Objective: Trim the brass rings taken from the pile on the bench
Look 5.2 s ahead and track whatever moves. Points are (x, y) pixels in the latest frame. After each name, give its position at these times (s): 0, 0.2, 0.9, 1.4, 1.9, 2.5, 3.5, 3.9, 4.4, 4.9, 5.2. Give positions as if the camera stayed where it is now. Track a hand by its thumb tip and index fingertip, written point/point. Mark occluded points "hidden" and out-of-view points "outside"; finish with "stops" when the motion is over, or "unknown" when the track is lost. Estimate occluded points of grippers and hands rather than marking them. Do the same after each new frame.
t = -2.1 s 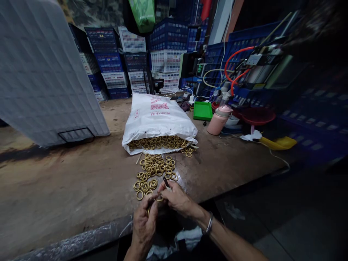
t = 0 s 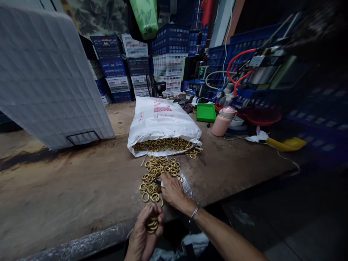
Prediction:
small trimming knife with white-wrapped handle: (160, 183) (163, 181) (169, 183) (167, 191) (168, 193) (164, 201) (162, 182) (172, 199) (169, 204) stops
bunch of brass rings: (152, 223) (152, 217) (154, 203) (159, 205) (159, 205) (157, 208) hidden hidden hidden hidden hidden
bunch of brass rings: hidden hidden hidden hidden hidden hidden hidden (162, 207) (161, 216) (160, 212) (160, 212)
left hand: (153, 206)/(155, 208) (154, 201)/(155, 205) (161, 201)/(162, 200) (159, 199)/(160, 203) (157, 202)/(157, 205) (160, 207)/(159, 215) (168, 230)/(167, 239) (162, 228)/(158, 212) (164, 222)/(164, 221) (161, 216)/(163, 221) (158, 214)/(159, 219)
right hand: (164, 186)/(161, 181) (166, 185)/(162, 182) (162, 190)/(161, 193) (160, 192)/(162, 197) (165, 196)/(164, 199) (171, 203)/(164, 200) (164, 186)/(161, 184) (167, 210)/(168, 211) (165, 210)/(165, 215) (162, 207)/(163, 214) (166, 205)/(165, 212)

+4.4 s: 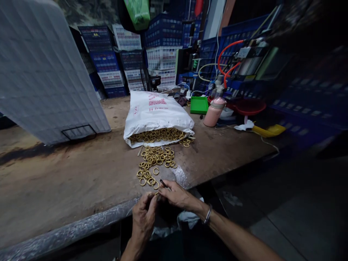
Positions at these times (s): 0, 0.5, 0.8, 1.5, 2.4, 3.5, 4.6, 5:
small trimming knife with white-wrapped handle: (164, 184) (163, 185) (166, 185) (164, 176) (163, 173) (163, 180) (155, 176) (156, 177)
bunch of brass rings: (157, 194) (156, 191) (156, 191) (159, 197) (153, 183) (153, 189) (135, 208) (142, 200)
left hand: (159, 198)/(159, 198) (157, 194)/(159, 198) (154, 192)/(155, 197) (157, 197)/(159, 204) (150, 185)/(150, 181) (151, 187)/(153, 191) (137, 192)/(140, 190) (141, 185)/(144, 185)
right hand: (160, 189)/(161, 194) (158, 188)/(159, 193) (161, 186)/(161, 192) (170, 180)/(166, 176) (158, 173)/(159, 175) (157, 181)/(157, 186) (155, 179)/(155, 177) (159, 181)/(154, 177)

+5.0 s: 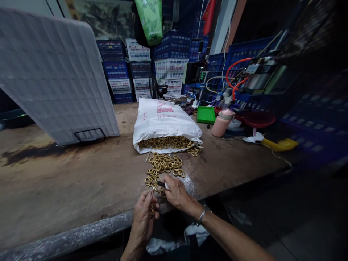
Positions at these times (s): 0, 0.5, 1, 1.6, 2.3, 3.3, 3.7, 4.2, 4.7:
small trimming knife with white-wrapped handle: (164, 185) (164, 189) (166, 189) (163, 197) (159, 177) (170, 177) (176, 171) (177, 178) (175, 177)
bunch of brass rings: (152, 209) (154, 196) (158, 199) (157, 203) (152, 213) (162, 184) (170, 181) (169, 187) (166, 188)
left hand: (152, 192)/(153, 192) (159, 193)/(158, 200) (159, 196)/(160, 202) (159, 196)/(159, 203) (153, 197)/(156, 195) (165, 179)/(163, 183) (173, 178)/(172, 181) (170, 181)/(168, 190) (165, 183)/(164, 188)
right hand: (168, 189)/(162, 185) (159, 188)/(161, 193) (162, 190)/(161, 192) (169, 201)/(161, 195) (162, 181)/(159, 176) (163, 176)/(163, 182) (170, 173)/(171, 178) (170, 177)/(170, 183) (170, 177)/(167, 181)

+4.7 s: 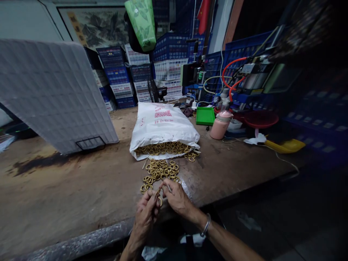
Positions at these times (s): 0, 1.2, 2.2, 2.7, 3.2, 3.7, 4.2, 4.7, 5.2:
small trimming knife with white-wrapped handle: (168, 187) (156, 190) (159, 191) (160, 189) (156, 199) (168, 186) (157, 198) (159, 197) (163, 187)
bunch of brass rings: (158, 199) (132, 215) (148, 201) (151, 201) (150, 203) (140, 212) (136, 212) (150, 205) (149, 204)
left hand: (157, 194)/(156, 198) (133, 201)/(136, 199) (154, 196)/(154, 199) (152, 197)/(153, 201) (152, 195)/(152, 199) (142, 198)/(144, 203) (137, 200)/(139, 200) (153, 197)/(155, 198) (156, 197)/(156, 200)
right hand: (162, 187)/(160, 191) (156, 194)/(155, 190) (153, 191)/(155, 195) (154, 188)/(155, 195) (162, 202)/(155, 198) (173, 191)/(169, 187) (163, 202)/(160, 196) (162, 200)/(157, 196) (158, 189)/(160, 198)

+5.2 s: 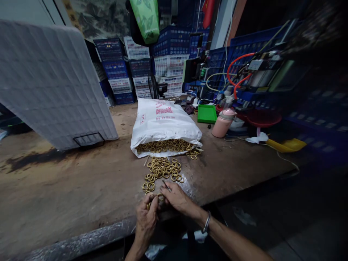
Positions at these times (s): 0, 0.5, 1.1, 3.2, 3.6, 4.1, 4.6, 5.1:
small trimming knife with white-wrapped handle: (166, 186) (167, 190) (165, 196) (169, 184) (165, 195) (165, 192) (164, 190) (164, 196)
brass ring: hidden hidden hidden (160, 192) (155, 204) (156, 203) (155, 199) (155, 199)
right hand: (161, 188)/(163, 196) (161, 190)/(164, 196) (168, 199)/(162, 198) (161, 187)/(164, 188) (157, 200)/(160, 203) (158, 196)/(159, 201) (156, 195)/(158, 200) (158, 195)/(159, 203)

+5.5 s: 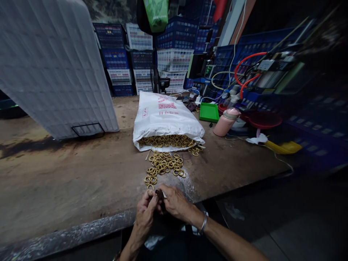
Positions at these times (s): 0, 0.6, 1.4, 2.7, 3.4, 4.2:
small trimming knife with white-wrapped handle: (162, 194) (160, 195) (155, 177) (162, 181) (159, 190) (161, 181)
brass ring: (156, 195) (153, 195) (145, 197) (152, 192) (151, 193) (152, 195)
left hand: (158, 195)/(157, 199) (157, 194)/(157, 199) (145, 196)/(145, 195) (154, 188)/(155, 194) (152, 189)/(152, 191) (154, 192)/(153, 196)
right hand: (167, 200)/(159, 196) (164, 198)/(159, 194) (157, 181)/(155, 177) (155, 183)/(158, 188) (162, 193)/(156, 191) (166, 186)/(162, 183)

